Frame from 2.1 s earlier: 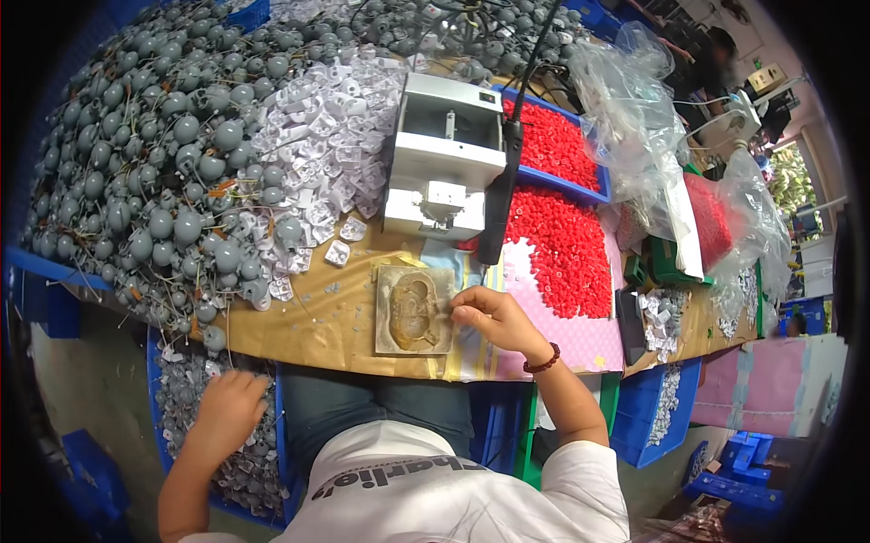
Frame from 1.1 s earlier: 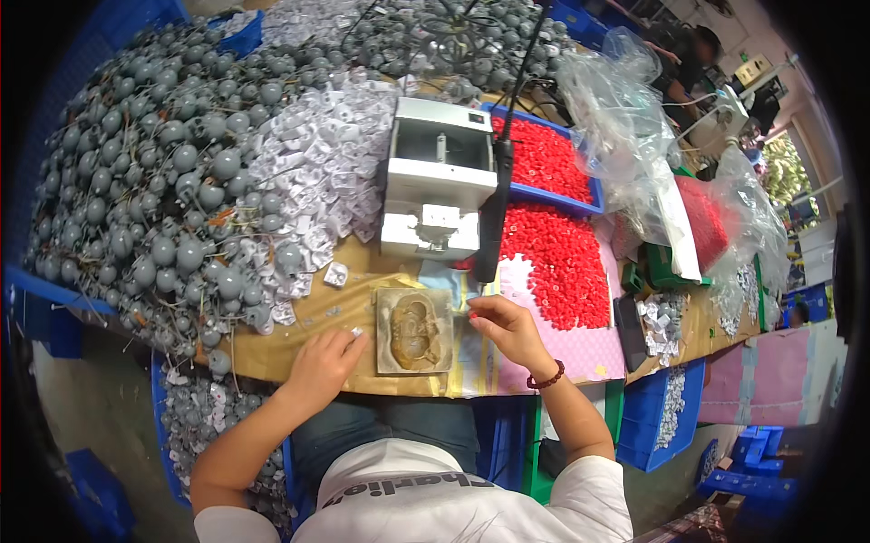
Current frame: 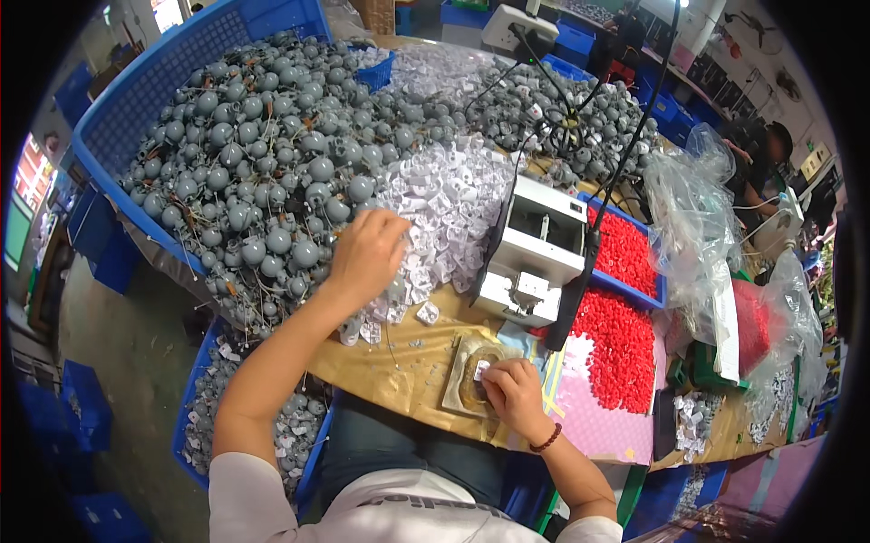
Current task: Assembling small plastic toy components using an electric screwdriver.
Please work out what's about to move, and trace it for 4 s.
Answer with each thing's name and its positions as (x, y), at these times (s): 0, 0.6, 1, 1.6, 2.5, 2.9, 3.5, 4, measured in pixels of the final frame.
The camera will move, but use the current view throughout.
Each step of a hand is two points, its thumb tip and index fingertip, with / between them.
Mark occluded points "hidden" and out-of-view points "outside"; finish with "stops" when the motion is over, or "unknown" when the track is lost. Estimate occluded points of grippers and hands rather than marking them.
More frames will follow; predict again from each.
gray ball toy with string: hidden (367, 119) (356, 102) (487, 326) hidden hidden hidden hidden
left hand: (399, 239)/(402, 221) (374, 139)/(364, 103) (362, 119)/(353, 87) (472, 321)/(502, 299) (454, 417)/(456, 412) (455, 421)/(458, 415) (458, 416)/(460, 411) (454, 406)/(461, 397)
right hand: (487, 382)/(488, 371) (530, 369)/(529, 363) (519, 373)/(518, 367) (516, 347)/(531, 300) (491, 389)/(484, 372) (490, 396)/(484, 375) (489, 398)/(489, 389) (488, 400)/(487, 389)

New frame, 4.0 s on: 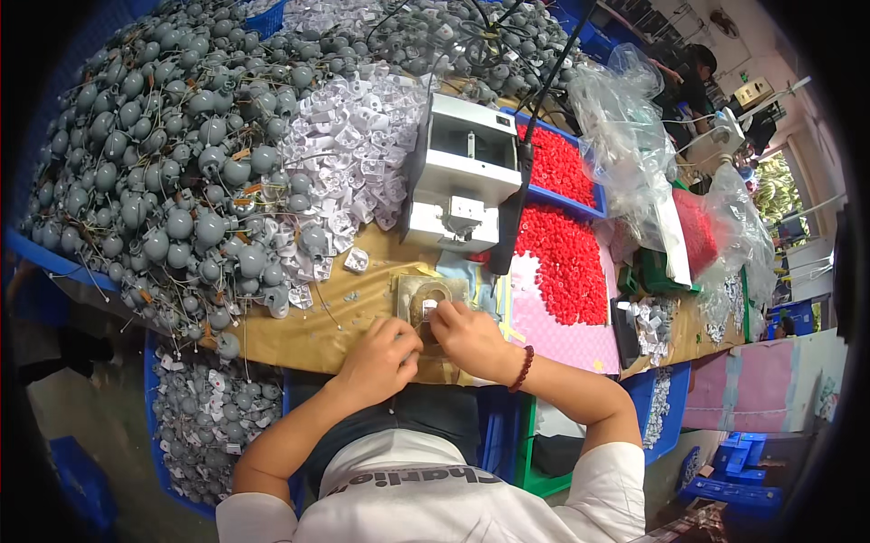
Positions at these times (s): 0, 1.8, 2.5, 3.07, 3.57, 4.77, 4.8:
black electric screwdriver: (513, 209) (513, 209) (593, 195) (517, 166) (521, 239) (510, 296) (514, 294)
left hand: (409, 356)/(414, 345) (430, 322)/(433, 299) (428, 321)/(432, 298) (430, 320)/(432, 298) (429, 319)/(427, 304) (424, 320)/(431, 296) (425, 320)/(431, 296)
right hand: (443, 341)/(439, 329) (442, 303)/(447, 271) (538, 191)/(570, 160) (468, 187)/(486, 151) (457, 265)/(466, 257) (445, 309)/(451, 287) (445, 308)/(452, 286)

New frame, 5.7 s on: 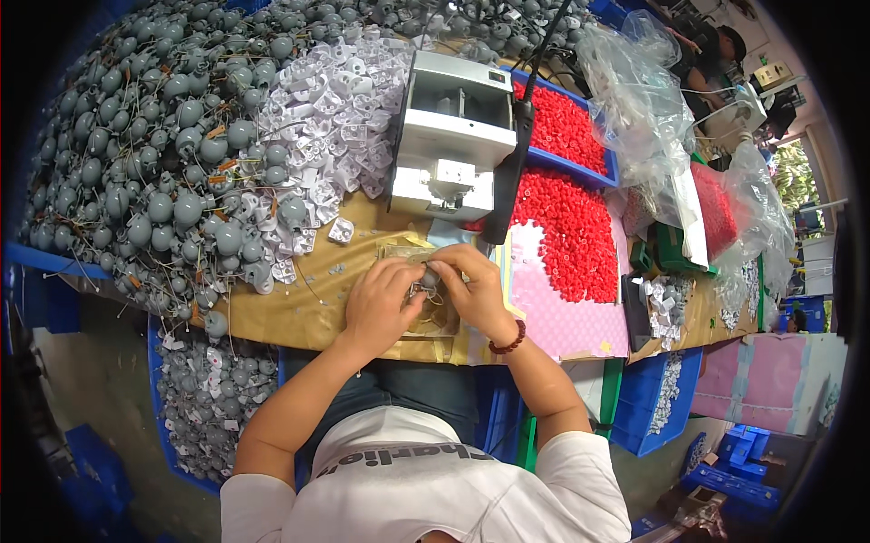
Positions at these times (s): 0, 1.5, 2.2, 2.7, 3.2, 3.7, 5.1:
white plastic housing: hidden hidden hidden hidden (403, 283) (421, 285) (421, 285)
left hand: (419, 298)/(417, 271) (161, 453)/(152, 444) (201, 492)/(186, 484) (303, 290)/(308, 271) (396, 292)/(397, 271) (352, 224)/(354, 198) (416, 330)/(421, 322)
right hand: (434, 266)/(436, 254) (554, 218)/(551, 224) (557, 229)/(554, 233) (543, 257)/(540, 259) (552, 254)/(552, 250) (543, 244)/(544, 242) (436, 325)/(431, 314)

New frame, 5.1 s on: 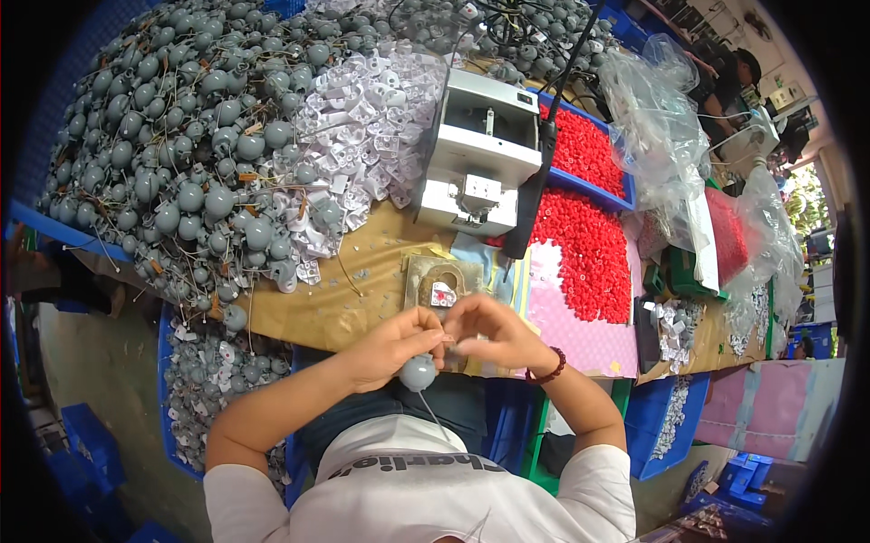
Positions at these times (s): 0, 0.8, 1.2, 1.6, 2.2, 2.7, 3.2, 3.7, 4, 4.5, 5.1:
black electric screwdriver: (531, 190) (531, 190) (531, 190) (531, 190) (531, 190) (531, 190) (531, 190) (533, 193) (615, 191) (524, 127) (538, 231)
gray ball toy with string: (417, 371) (414, 312) (434, 303) (454, 294) (483, 280) (463, 288) (448, 282) (451, 297) (450, 296) (450, 298) hidden
left hand: (435, 338)/(440, 331) (419, 325)/(416, 296) (410, 317)/(418, 294) (418, 314)/(429, 293) (428, 316)/(436, 298) (425, 315)/(434, 302) (428, 316)/(438, 299) (439, 306)/(445, 281) stops
right hand: (455, 335)/(450, 324) (437, 317)/(440, 302) (449, 326)/(439, 300) (476, 323)/(472, 299) (476, 293)/(481, 268) (466, 301)/(467, 275) (450, 297)/(454, 271) (524, 203)/(549, 180) (542, 185)/(595, 149) (477, 146)/(500, 117) (461, 263)/(499, 200)

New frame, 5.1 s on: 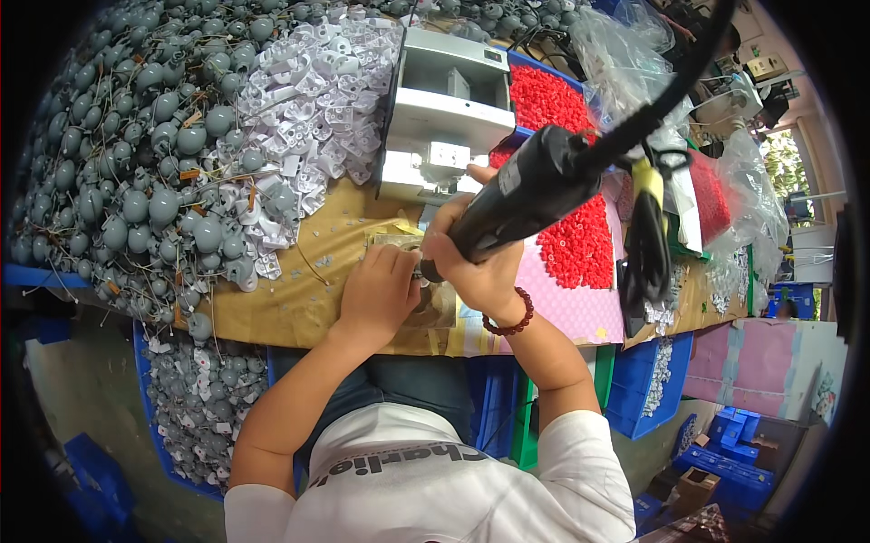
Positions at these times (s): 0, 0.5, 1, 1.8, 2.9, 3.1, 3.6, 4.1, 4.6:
black electric screwdriver: (514, 198) (503, 239) (522, 168) (504, 153) stops
gray ball toy with string: hidden hidden (422, 271) (358, 359) hidden hidden hidden hidden hidden
left hand: (412, 285)/(415, 259) (411, 283)/(414, 261) (414, 290)/(414, 266) (353, 375)/(341, 347) (218, 442)/(211, 432) (276, 345)/(275, 330) (340, 222)/(340, 211) (350, 289)/(359, 272) (413, 299)/(428, 284)
right hand: (429, 241)/(468, 167) (423, 260)/(460, 194) (505, 198)/(534, 173) (419, 289)/(403, 273) (547, 215)/(546, 204) (531, 222)/(529, 216) (537, 215)/(533, 209) (538, 226)/(535, 218) (464, 277)/(458, 266)

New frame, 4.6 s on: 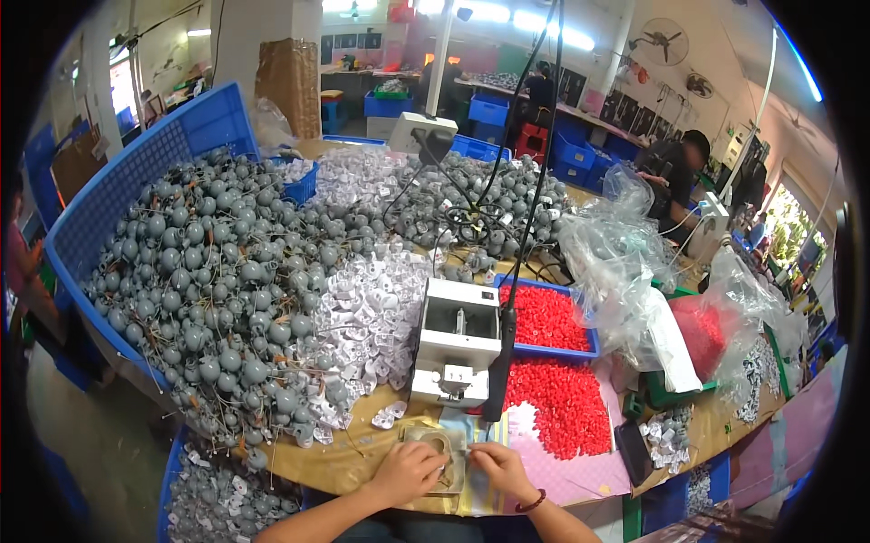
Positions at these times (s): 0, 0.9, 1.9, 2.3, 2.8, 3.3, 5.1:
gray ball toy with string: hidden hidden hidden (304, 367) (400, 505) (399, 489) (441, 453)
left hand: (432, 472)/(444, 462) (408, 464)/(412, 441) (264, 352)/(267, 350) (323, 358)/(327, 354) (426, 473)/(432, 479) (413, 494)/(412, 480) (422, 477)/(429, 460)
right hand: (474, 458)/(469, 450) (432, 463)/(430, 456) (437, 465)/(438, 447) (456, 451)/(457, 433) (444, 478)/(434, 462) (445, 471)/(438, 463) (445, 459)/(442, 442)

